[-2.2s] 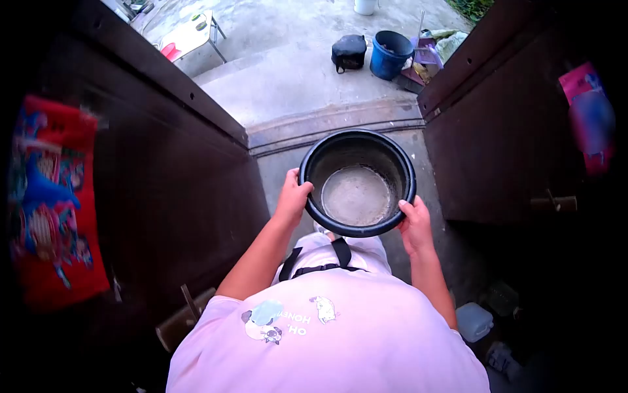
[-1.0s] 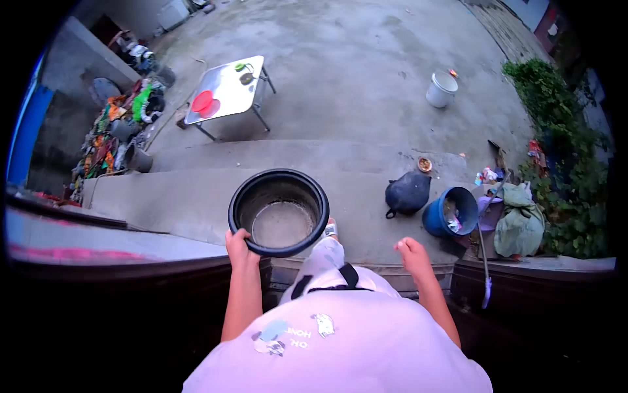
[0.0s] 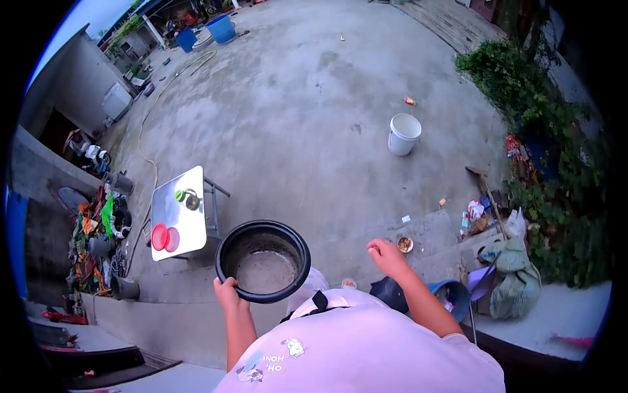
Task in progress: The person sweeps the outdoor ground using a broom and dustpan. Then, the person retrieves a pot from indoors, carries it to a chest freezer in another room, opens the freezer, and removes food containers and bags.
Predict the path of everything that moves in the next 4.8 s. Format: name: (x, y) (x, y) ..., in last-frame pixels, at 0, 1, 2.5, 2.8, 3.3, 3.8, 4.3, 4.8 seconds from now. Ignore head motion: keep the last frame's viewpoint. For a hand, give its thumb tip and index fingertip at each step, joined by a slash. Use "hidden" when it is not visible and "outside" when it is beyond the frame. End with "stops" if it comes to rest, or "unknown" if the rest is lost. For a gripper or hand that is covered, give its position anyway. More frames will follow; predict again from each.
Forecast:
black cooking pot: (263, 261) (315, 113) (378, 23) (392, 16) (409, 10) (416, 4) (429, 4) (435, 0)
left hand: (236, 279)/(227, 275) (296, 121)/(296, 119) (371, 22)/(368, 20) (385, 15)/(383, 13) (401, 8)/(400, 6) (410, 3)/(408, 1) (424, 1)/(423, 0) outside
right hand: (371, 248)/(371, 246) (386, 123)/(384, 121) (406, 26)/(405, 26) (415, 26)/(414, 26) (431, 28)/(431, 28) (425, 7)/(425, 8) (437, 8)/(437, 8) (443, 4)/(442, 5)

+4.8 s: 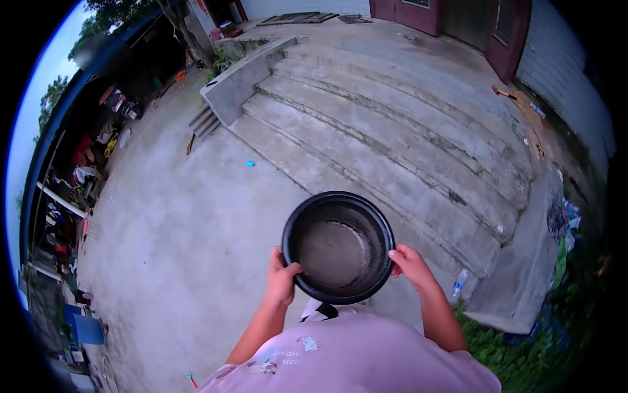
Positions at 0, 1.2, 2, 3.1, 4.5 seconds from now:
black cooking pot: (339, 248) (331, 47) (317, 20) outside outside
left hand: (302, 264)/(294, 249) (318, 44)/(313, 44) (303, 21)/(301, 22) outside/(289, 1) outside
right hand: (392, 249)/(391, 256) (355, 50)/(357, 52) (334, 19)/(336, 20) outside outside

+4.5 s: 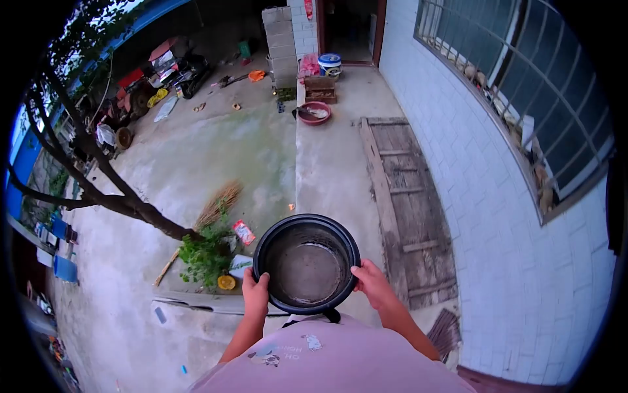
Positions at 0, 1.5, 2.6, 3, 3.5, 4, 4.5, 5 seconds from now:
black cooking pot: (306, 263) (340, 51) (348, 21) (354, 14) (352, 9) (347, 9) (350, 5) (354, 8)
left hand: (267, 271)/(262, 265) (324, 50)/(321, 50) (339, 21)/(336, 21) (345, 13)/(343, 12) (345, 7)/(344, 6) (340, 7)/(339, 6) (344, 4)/(343, 3) (347, 4)/(346, 3)
right hand: (355, 265)/(353, 266) (359, 52)/(359, 53) (360, 22)/(361, 23) (365, 16)/(365, 17) (362, 12)/(362, 13) (358, 11)/(358, 12) (359, 10)/(359, 11) (369, 17)/(368, 18)

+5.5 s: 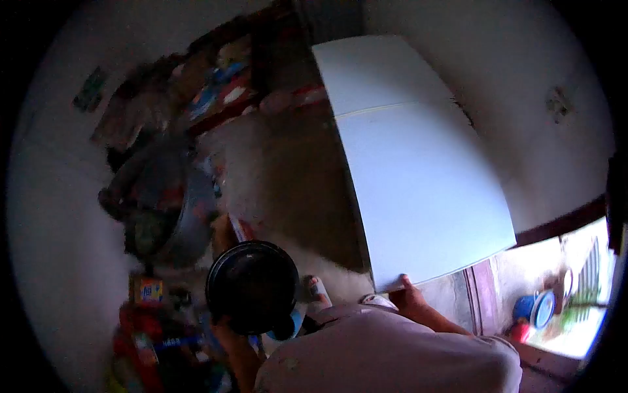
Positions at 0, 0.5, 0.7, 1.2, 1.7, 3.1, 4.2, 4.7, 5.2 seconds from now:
black cooking pot: (252, 288) (260, 188) (284, 158) (330, 91) (348, 80) (347, 76) (357, 66) (368, 60) (356, 55)
white chest freezer lid: (424, 192) (485, 160) (513, 150) (493, 96) stops
white plastic bag of buns: hidden (406, 203) (406, 203) (417, 195) (414, 199) (408, 52) stops
large metal bowl of food: hidden (444, 202) (444, 202) (444, 202) (444, 202) (444, 202) (437, 202) (425, 170) (426, 103)
left hand: (223, 313)/(214, 307) (227, 196)/(224, 185) (250, 159)/(252, 152) (302, 85)/(303, 83) (324, 67)/(326, 67) (327, 63)/(331, 66) (335, 62)/(331, 57) (370, 86)/(376, 99) (340, 70)/(345, 74)
right hand: (403, 275)/(393, 282) (529, 280)/(528, 266) (571, 261)/(575, 253) (408, 223)/(413, 235) (420, 221)/(426, 224) (397, 85)/(400, 86) (424, 211)/(424, 211) (410, 185)/(412, 186) (421, 113)/(421, 115)

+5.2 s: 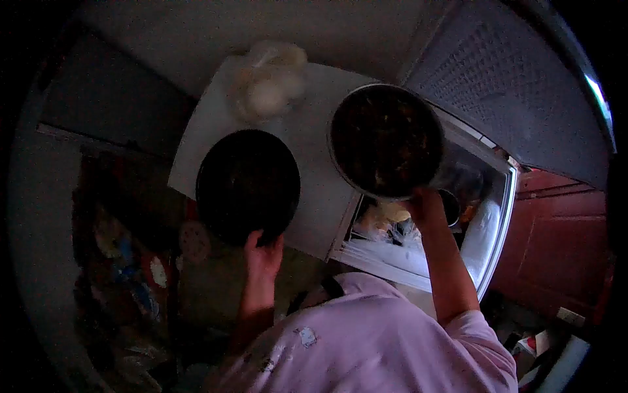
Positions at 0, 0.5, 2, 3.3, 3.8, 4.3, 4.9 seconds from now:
black cooking pot: (248, 187) (276, 201) (214, 216) (282, 186) (277, 187) stops
large metal bowl of food: (386, 141) (339, 96) stops
small metal bowl of food: (446, 207) (446, 207) (352, 184) hidden hidden hidden hidden
translucent plastic bag with red print: hidden (461, 178) (461, 178) (457, 192) (467, 188) (482, 221) (451, 263)
left hand: (258, 227)/(264, 218) (268, 249)/(272, 242) (231, 260)/(234, 251) (315, 255)/(337, 253) (400, 243)/(398, 244) (444, 221)/(443, 222) (431, 256)/(421, 254)
right hand: (416, 184)/(409, 178) (355, 127)/(355, 124) (380, 196)/(380, 195) (462, 201)/(468, 197) (455, 197)/(461, 194) (460, 265)/(464, 252) (475, 259)/(476, 254)

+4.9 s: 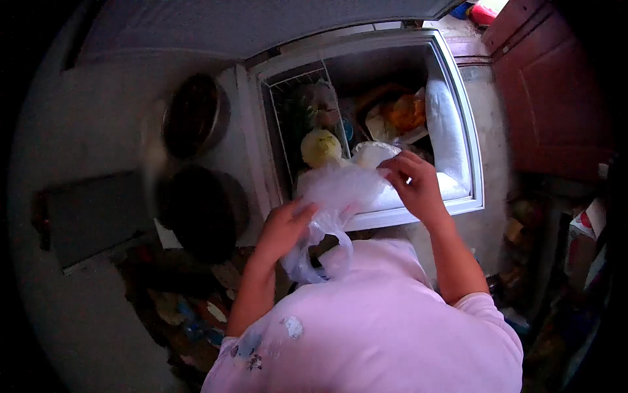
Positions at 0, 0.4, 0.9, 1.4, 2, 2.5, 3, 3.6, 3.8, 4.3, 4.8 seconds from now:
translucent plastic bag with red print: (334, 201) (314, 193) (253, 142) (289, 112) (282, 99) stops
orange food bag: (403, 113) (403, 113) (403, 113) (403, 113) (403, 108) (374, 69) (273, 88) (268, 144) (284, 157) (281, 160) (281, 163)
left hand: (313, 204)/(311, 204) (299, 232)/(297, 214) (257, 140)/(250, 136) (286, 136)/(278, 111) (286, 186)/(282, 170) (304, 167)/(301, 150) (285, 116)/(262, 101) (283, 161)/(270, 154) (298, 171)/(297, 177) (293, 176)/(301, 181) (310, 202)/(313, 200)
right hand: (385, 173)/(384, 165) (291, 238)/(289, 232) (362, 188)/(355, 179) (399, 127)/(404, 131) (407, 119)/(407, 117) (391, 92)/(387, 75) (253, 115)/(245, 98) (379, 122)/(379, 116) (393, 129)/(394, 125) stops

